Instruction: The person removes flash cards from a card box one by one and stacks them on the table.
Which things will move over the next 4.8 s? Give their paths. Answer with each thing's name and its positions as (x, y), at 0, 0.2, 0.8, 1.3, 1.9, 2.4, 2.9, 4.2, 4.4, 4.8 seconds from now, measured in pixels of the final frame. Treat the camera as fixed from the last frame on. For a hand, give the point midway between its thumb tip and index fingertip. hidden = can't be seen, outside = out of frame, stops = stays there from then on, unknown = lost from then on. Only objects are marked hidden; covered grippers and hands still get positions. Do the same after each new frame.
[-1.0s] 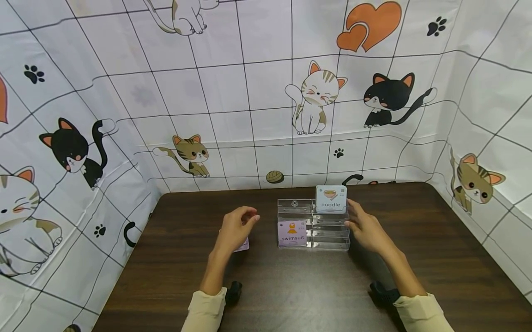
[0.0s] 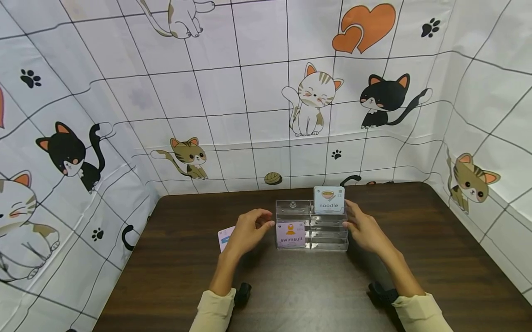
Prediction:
pink swimsuit flash card: (290, 234) (290, 234) (290, 234) (290, 234) (290, 234) (290, 234) (288, 226) (281, 221) (279, 221) (273, 220)
left hand: (275, 219) (277, 221) (281, 222) (284, 224) (285, 225) (285, 224) (282, 216) (275, 209) (273, 209) (266, 210)

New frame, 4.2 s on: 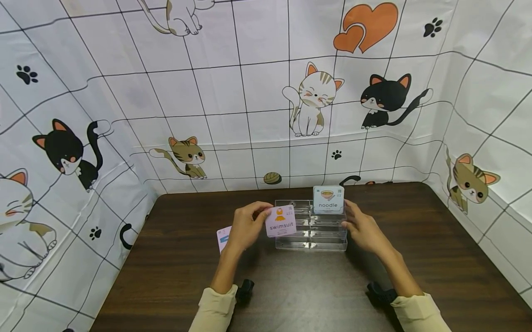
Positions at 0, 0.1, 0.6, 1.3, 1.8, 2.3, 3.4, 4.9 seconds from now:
pink swimsuit flash card: (281, 221) (279, 221) (272, 220) (266, 222) (260, 224) (249, 226) (231, 228) (227, 231)
left hand: (274, 209) (272, 209) (266, 209) (260, 211) (253, 213) (243, 215) (224, 216) (220, 219)

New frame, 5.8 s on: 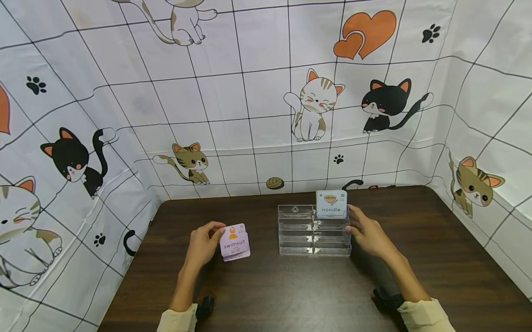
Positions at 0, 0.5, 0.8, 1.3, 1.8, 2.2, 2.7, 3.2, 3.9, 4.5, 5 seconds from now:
left hand: (227, 228) (224, 227) (224, 226) (236, 220) (253, 217) (262, 214) (275, 209) (284, 206) (297, 203) (307, 201) (312, 199)

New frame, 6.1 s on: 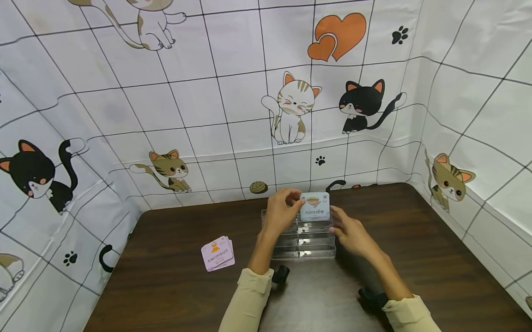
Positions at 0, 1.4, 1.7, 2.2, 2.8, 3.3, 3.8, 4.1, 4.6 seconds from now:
light blue noodle flash card: (314, 207) (311, 203) (307, 199) (301, 200) (295, 204) (285, 206) (275, 210) (268, 212) (255, 214)
left hand: (305, 197) (302, 193) (298, 190) (292, 191) (285, 194) (276, 196) (265, 198) (258, 200) (245, 203)

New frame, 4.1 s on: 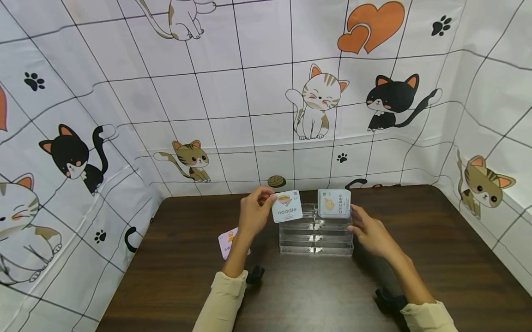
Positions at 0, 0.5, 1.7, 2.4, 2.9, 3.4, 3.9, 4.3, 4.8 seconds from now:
light blue noodle flash card: (287, 207) (273, 208) (251, 211) (237, 215) (232, 217) (228, 219) (229, 221) (229, 221) (227, 225)
left hand: (277, 195) (264, 197) (242, 202) (228, 205) (222, 208) (217, 210) (219, 210) (218, 212) (216, 215)

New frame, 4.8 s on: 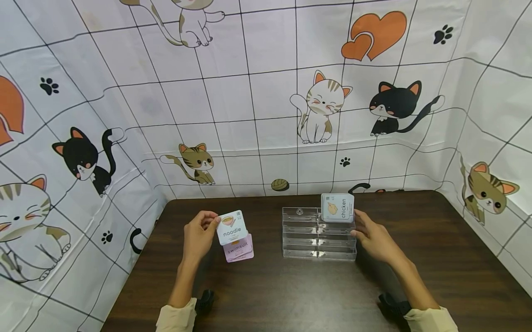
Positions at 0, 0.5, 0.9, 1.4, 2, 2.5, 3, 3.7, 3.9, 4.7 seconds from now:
light blue noodle flash card: (231, 227) (230, 231) (232, 233) (234, 234) (234, 236) (235, 239) (233, 240) stops
left hand: (221, 217) (220, 220) (223, 222) (224, 223) (226, 225) (227, 228) (226, 233) (225, 227) (227, 223) (244, 215)

